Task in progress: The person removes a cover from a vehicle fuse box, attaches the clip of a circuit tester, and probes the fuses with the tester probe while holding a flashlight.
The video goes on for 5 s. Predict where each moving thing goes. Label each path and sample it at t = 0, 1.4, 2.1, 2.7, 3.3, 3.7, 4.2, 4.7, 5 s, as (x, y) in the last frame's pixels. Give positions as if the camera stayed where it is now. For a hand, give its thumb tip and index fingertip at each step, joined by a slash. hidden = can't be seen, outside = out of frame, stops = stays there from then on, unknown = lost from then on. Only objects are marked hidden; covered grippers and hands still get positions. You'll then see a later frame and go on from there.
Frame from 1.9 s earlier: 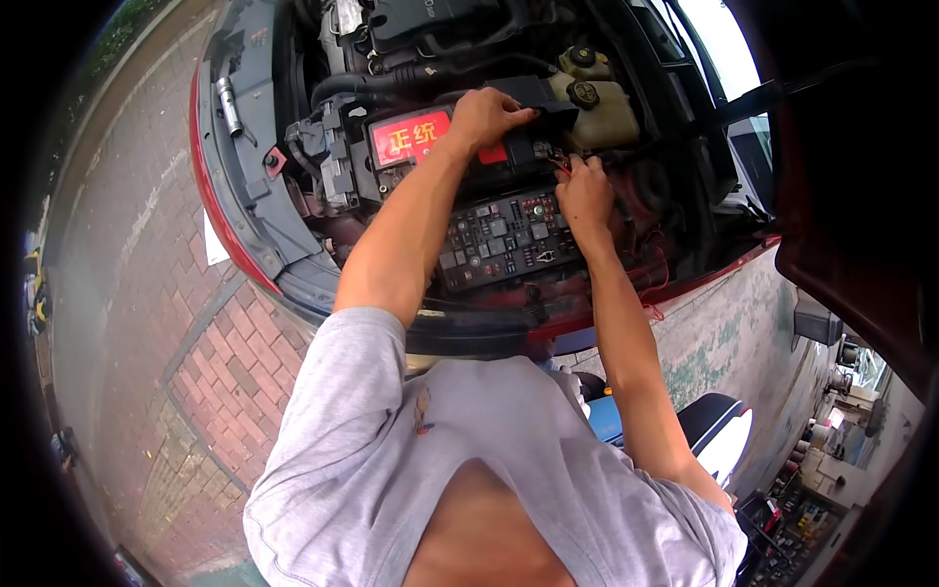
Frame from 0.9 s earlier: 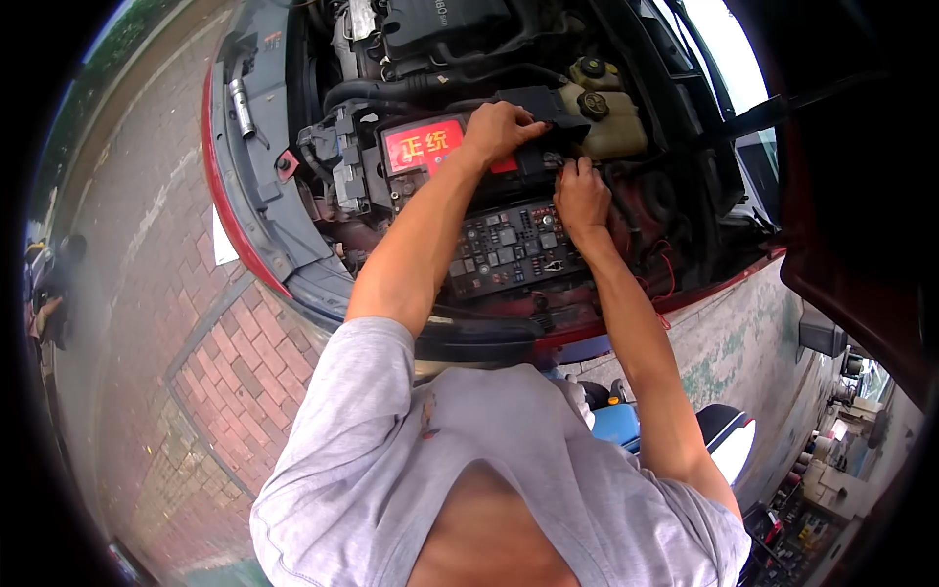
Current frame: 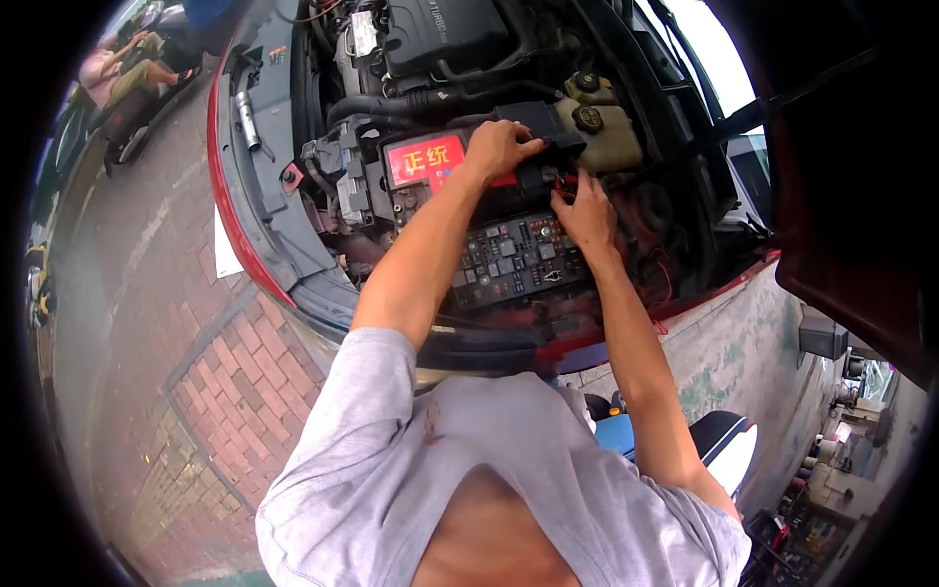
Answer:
silver metal flashlight: (246, 119) (246, 119) (244, 108) (266, 106) (254, 194) (295, 191) (418, 185) (421, 218) (423, 225)
blue pen-style circuit tester: hidden hidden hidden hidden (739, 313) (785, 453) (699, 362) (587, 266) (587, 245)
black battery terminal cover flap: (563, 144) (560, 165) (560, 165) (560, 165) (560, 165) (560, 165) (560, 165) hidden hidden
left hand: (545, 145)/(528, 140) (375, 302)/(367, 293) (245, 136)/(253, 126) (255, 108)/(264, 95) (254, 172)/(263, 166) (287, 165)/(303, 164) (412, 146)/(427, 162) (421, 162)/(440, 170) (425, 165)/(438, 172)
right hand: (557, 193)/(579, 170) (660, 267)/(652, 242) (656, 264)/(656, 253) (653, 258)/(652, 254) (741, 326)/(752, 326) (808, 427)/(789, 445) (729, 356)/(718, 351) (616, 254)/(584, 269) (606, 230)/(584, 238)

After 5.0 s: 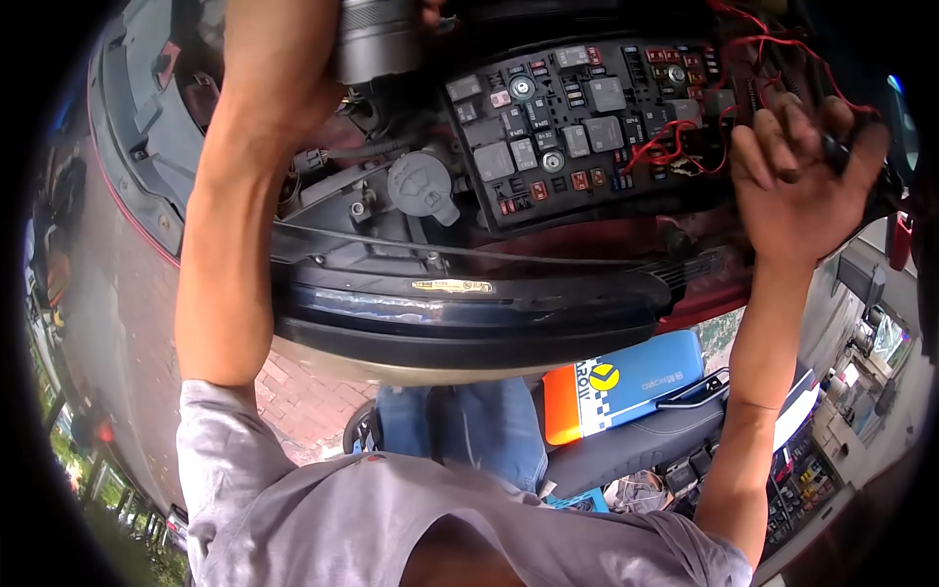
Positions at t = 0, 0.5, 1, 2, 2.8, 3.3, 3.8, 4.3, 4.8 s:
silver metal flashlight: (379, 32) (348, 7) (352, 14) hidden (384, 25) stops
blue pen-style circuit tester: (829, 144) (908, 332) (829, 186) (744, 221) (744, 229) (744, 233) stops
right hand: (863, 129)/(844, 132) (913, 360)/(923, 330) (811, 143)/(768, 187) (671, 189)/(667, 185) (673, 199)/(671, 196) (671, 199)/(668, 193) stops

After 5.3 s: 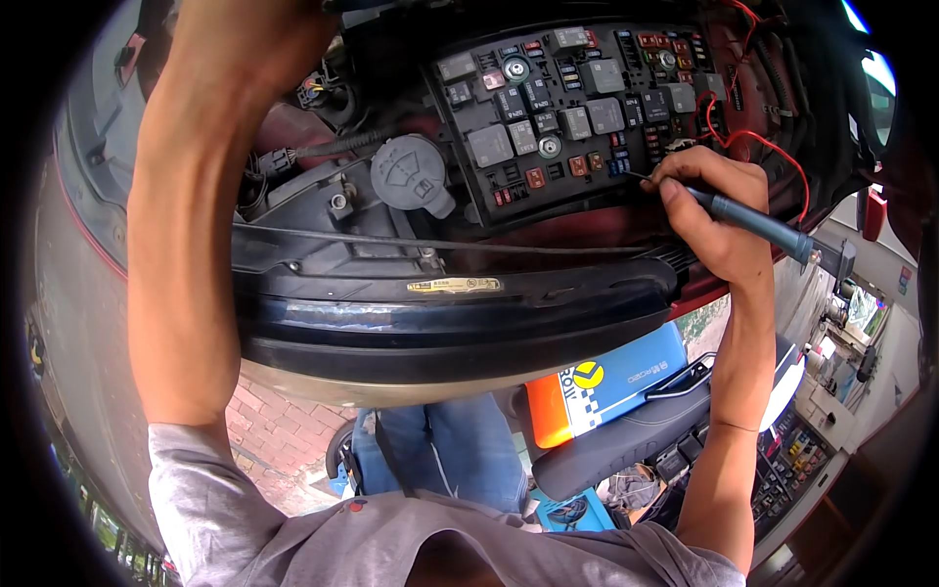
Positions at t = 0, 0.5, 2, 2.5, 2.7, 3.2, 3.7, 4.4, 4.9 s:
right hand: (669, 186)/(664, 177) (660, 187)/(661, 173) (653, 182)/(655, 171) (645, 182)/(650, 173) (645, 181)/(652, 172) (651, 185)/(654, 177) (649, 180)/(651, 170) (652, 175)/(652, 170) (649, 172)/(652, 165)

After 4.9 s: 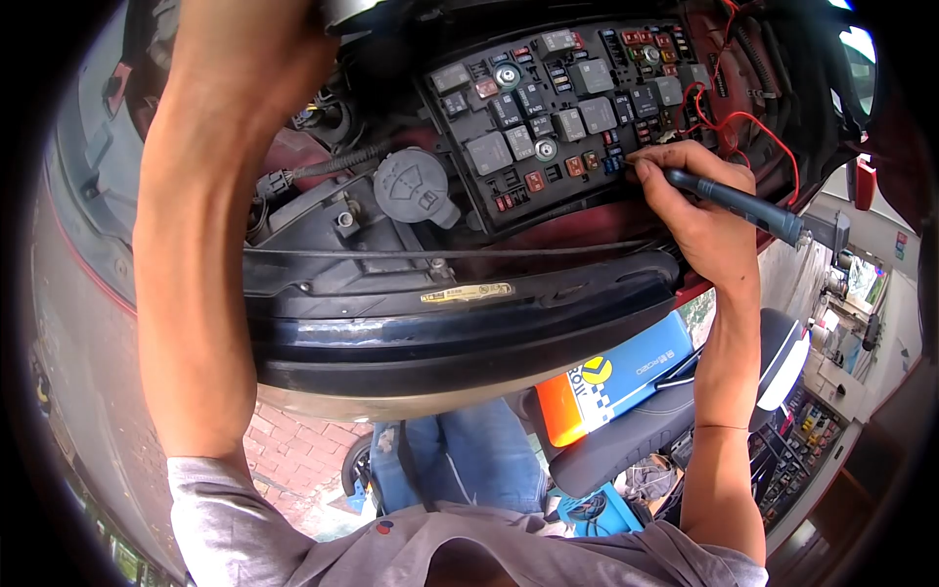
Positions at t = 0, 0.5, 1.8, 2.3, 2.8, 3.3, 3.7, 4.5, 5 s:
silver metal flashlight: (367, 9) (387, 9) outside (387, 5) (388, 7) (388, 8) (370, 10) (365, 13) (382, 9)

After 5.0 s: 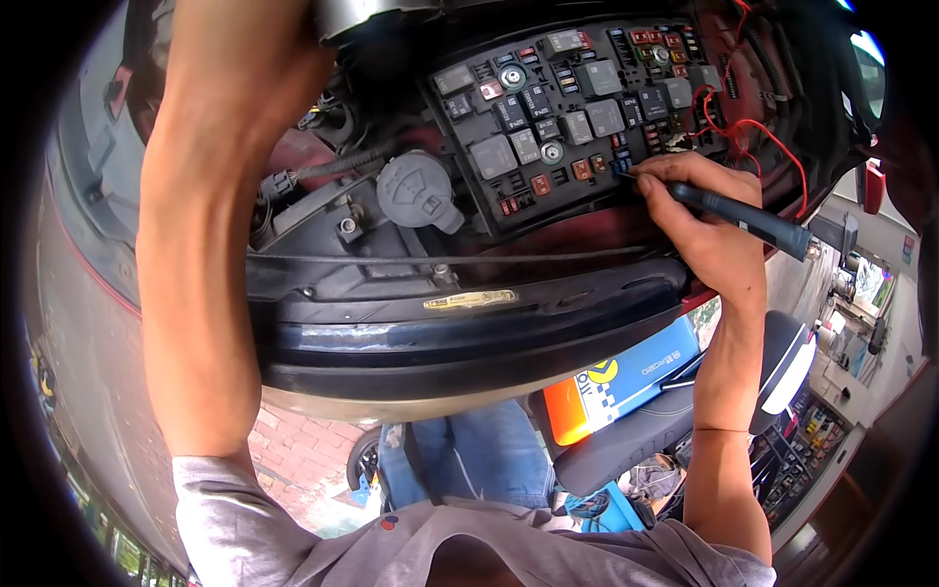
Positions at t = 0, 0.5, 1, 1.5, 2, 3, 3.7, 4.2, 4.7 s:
silver metal flashlight: (376, 15) (372, 10) (372, 12) outside outside hidden hidden outside (653, 45)
blue pen-style circuit tester: (735, 214) (735, 212) (735, 213) (732, 212) (732, 211) outside outside hidden (816, 153)
right hand: (647, 181)/(650, 171) (647, 181)/(651, 173) (647, 179)/(650, 168) (651, 179)/(650, 167) (658, 178)/(657, 168) outside outside unknown

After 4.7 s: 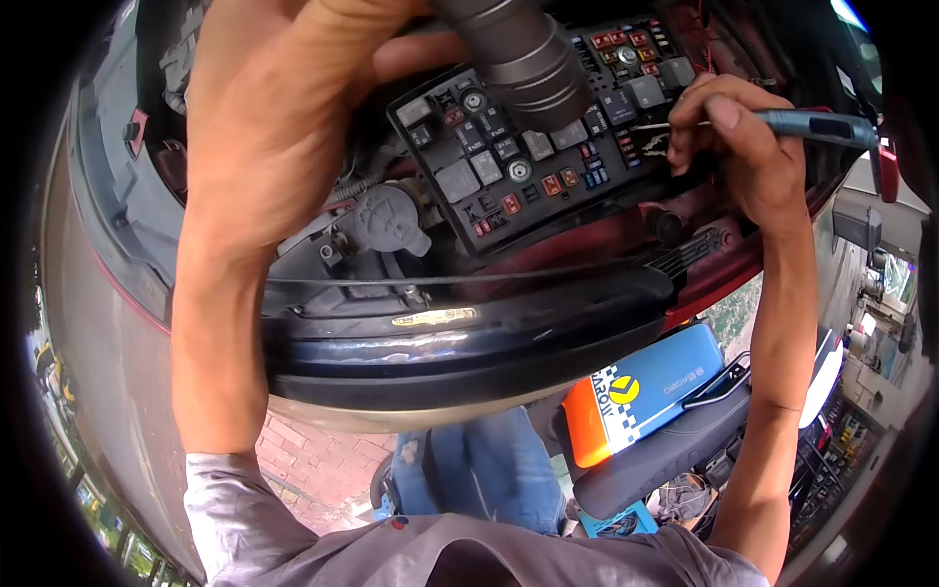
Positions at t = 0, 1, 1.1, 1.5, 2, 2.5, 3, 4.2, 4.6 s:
silver metal flashlight: (511, 44) (524, 100) (525, 99) (520, 88) (507, 74) (490, 37) (486, 55) (510, 70) (501, 75)
blue pen-style circuit tester: (792, 125) (740, 148) (740, 147) (735, 150) (732, 152) (728, 148) (732, 148) (728, 155) (728, 156)
right hand: (726, 104)/(676, 112) (651, 148)/(641, 144) (647, 151)/(639, 147) (641, 152)/(632, 145) (642, 150)/(634, 146) (638, 152)/(633, 148) (637, 153)/(628, 146) stops

